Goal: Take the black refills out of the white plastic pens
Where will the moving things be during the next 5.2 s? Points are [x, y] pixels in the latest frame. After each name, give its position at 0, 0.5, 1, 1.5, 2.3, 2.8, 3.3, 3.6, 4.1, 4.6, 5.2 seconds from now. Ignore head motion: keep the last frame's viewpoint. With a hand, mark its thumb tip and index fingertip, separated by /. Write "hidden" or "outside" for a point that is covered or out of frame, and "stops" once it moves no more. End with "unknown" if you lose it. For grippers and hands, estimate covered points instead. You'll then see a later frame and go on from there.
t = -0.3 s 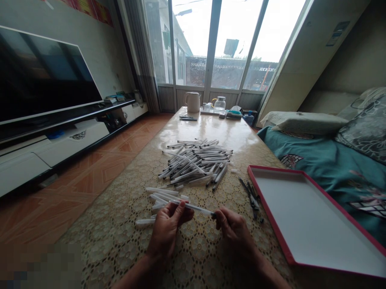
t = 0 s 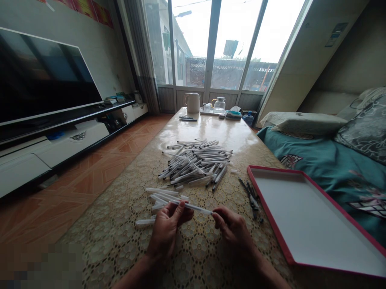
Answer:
white plastic pen: [193, 207] [193, 207] [193, 207] [193, 208] [165, 192] [170, 198] [164, 198] [168, 198] hidden hidden hidden
black pen refill: hidden hidden hidden hidden [229, 196] [241, 190] stops
white plastic pen: hidden hidden hidden hidden hidden hidden hidden hidden hidden [181, 183] [202, 230]
left hand: [187, 203]/[188, 203] [187, 203]/[188, 203] [187, 203]/[188, 202] [187, 203]/[188, 203] [161, 191]/[159, 192] [169, 197]/[165, 196] [155, 201]/[152, 195] [159, 197]/[159, 192] [180, 181]/[182, 179] [172, 186]/[173, 186] [200, 230]/[195, 233]
right hand: [214, 215]/[214, 221] [215, 215]/[214, 221] [215, 215]/[212, 219] [215, 214]/[213, 225] [237, 201]/[239, 207] [248, 197]/[252, 190] [241, 200]/[241, 194] [240, 201]/[240, 196] [239, 201]/[239, 196] [229, 206]/[227, 199] [206, 233]/[210, 237]

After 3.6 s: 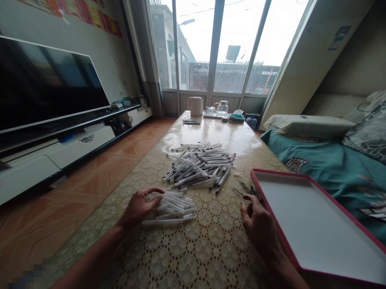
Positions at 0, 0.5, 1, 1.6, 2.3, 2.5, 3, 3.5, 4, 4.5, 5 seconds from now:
white plastic pen: hidden hidden [185, 184] [206, 231] [208, 230] [206, 232] [208, 234] [227, 212] [214, 219] [199, 210] [197, 209]
left hand: [165, 198]/[164, 193] [184, 182]/[186, 181] [177, 187]/[178, 187] [204, 231]/[199, 234] [205, 226]/[193, 241] [204, 235]/[197, 240] [205, 233]/[195, 247] [180, 201]/[179, 204] [206, 221]/[206, 212] [191, 206]/[191, 206] [192, 205]/[190, 205]
right hand: [243, 204]/[244, 198] [243, 204]/[242, 199] [233, 208]/[231, 202] [210, 235]/[214, 240] [209, 236]/[217, 240] [210, 237]/[217, 244] [207, 239]/[215, 244] [224, 212]/[227, 217] [214, 221]/[211, 213] [223, 213]/[223, 231] [217, 218]/[218, 227]

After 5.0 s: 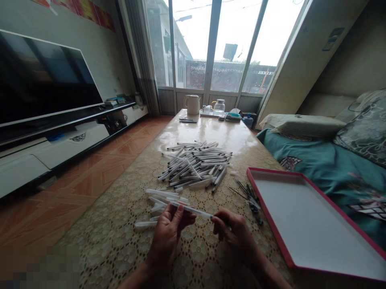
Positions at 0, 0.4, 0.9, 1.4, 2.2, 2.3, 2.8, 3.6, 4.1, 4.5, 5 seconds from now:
white plastic pen: [192, 210] [193, 210] [192, 209] [192, 209] [193, 209] [193, 209] [192, 209] [187, 205] [163, 194] [176, 215] [166, 196]
black pen refill: hidden hidden hidden hidden hidden hidden hidden [211, 213] [248, 184] stops
left hand: [187, 205]/[185, 206] [187, 207]/[186, 207] [186, 205]/[184, 207] [187, 206]/[185, 207] [187, 206]/[186, 207] [187, 206]/[185, 207] [187, 206]/[186, 207] [180, 202]/[179, 203] [159, 194]/[156, 196] [177, 219]/[174, 217] [162, 198]/[163, 193]
right hand: [213, 218]/[214, 227] [215, 216]/[216, 230] [213, 221]/[213, 220] [213, 217]/[213, 222] [215, 216]/[215, 228] [215, 216]/[215, 226] [213, 218]/[211, 220] [217, 215]/[215, 219] [255, 193]/[263, 187] [241, 200]/[241, 195] [238, 201]/[237, 197]

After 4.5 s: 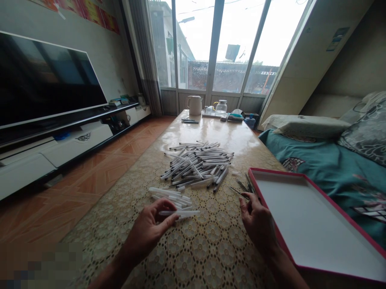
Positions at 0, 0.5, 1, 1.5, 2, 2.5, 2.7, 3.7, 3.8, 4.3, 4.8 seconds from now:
white plastic pen: [179, 213] [169, 194] hidden hidden hidden hidden hidden hidden hidden hidden hidden
white plastic pen: hidden hidden [181, 174] [181, 170] [223, 213] [204, 224] [206, 228] [204, 227] [203, 228] [202, 228] [203, 232]
left hand: [180, 216]/[177, 215] [165, 196]/[166, 192] [178, 178]/[180, 177] [183, 177]/[183, 178] [216, 228]/[216, 227] [198, 224]/[202, 220] [199, 227]/[203, 225] [200, 222]/[187, 237] [200, 224]/[189, 238] [200, 221]/[186, 235] [200, 228]/[190, 239]
right hand: [243, 199]/[242, 195] [239, 201]/[239, 197] [238, 201]/[237, 198] [234, 204]/[232, 199] [222, 213]/[220, 220] [213, 229]/[217, 238] [211, 233]/[215, 240] [204, 234]/[212, 238] [205, 233]/[212, 239] [205, 236]/[212, 240] [207, 235]/[209, 248]

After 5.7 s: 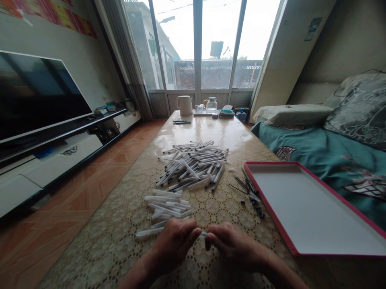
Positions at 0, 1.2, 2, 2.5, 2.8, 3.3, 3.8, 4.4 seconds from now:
white plastic pen: [204, 234] [222, 208] [189, 212] stops
left hand: [199, 229]/[189, 244] [171, 199]/[168, 194] [184, 210]/[184, 207] stops
right hand: [207, 237]/[212, 249] [220, 208]/[218, 210] [216, 214]/[214, 225] [209, 222]/[212, 228] [212, 217]/[213, 228] [210, 219]/[212, 224] [213, 217]/[213, 228] [211, 218]/[211, 224]

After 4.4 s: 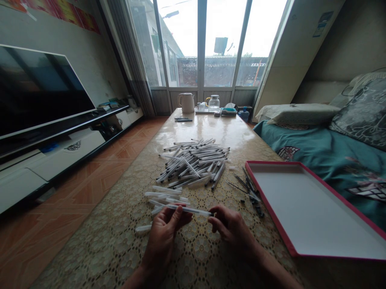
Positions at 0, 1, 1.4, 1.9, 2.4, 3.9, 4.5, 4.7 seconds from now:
white plastic pen: [189, 210] [188, 209] [186, 207] [159, 197] [168, 202] hidden hidden hidden
black pen refill: hidden hidden [212, 210] [230, 189] [249, 182] hidden hidden hidden
white plastic pen: hidden hidden hidden hidden hidden [195, 203] [204, 231] [204, 236]
left hand: [184, 208]/[185, 206] [182, 207]/[183, 207] [180, 206]/[181, 205] [159, 198]/[155, 196] [167, 203]/[164, 201] [181, 204]/[182, 205] [198, 234]/[203, 229] [199, 238]/[196, 241]
right hand: [210, 216]/[210, 221] [211, 215]/[210, 213] [214, 211]/[215, 210] [239, 194]/[240, 196] [254, 189]/[257, 183] [223, 209]/[217, 199] [209, 236]/[215, 247] [206, 239]/[218, 250]

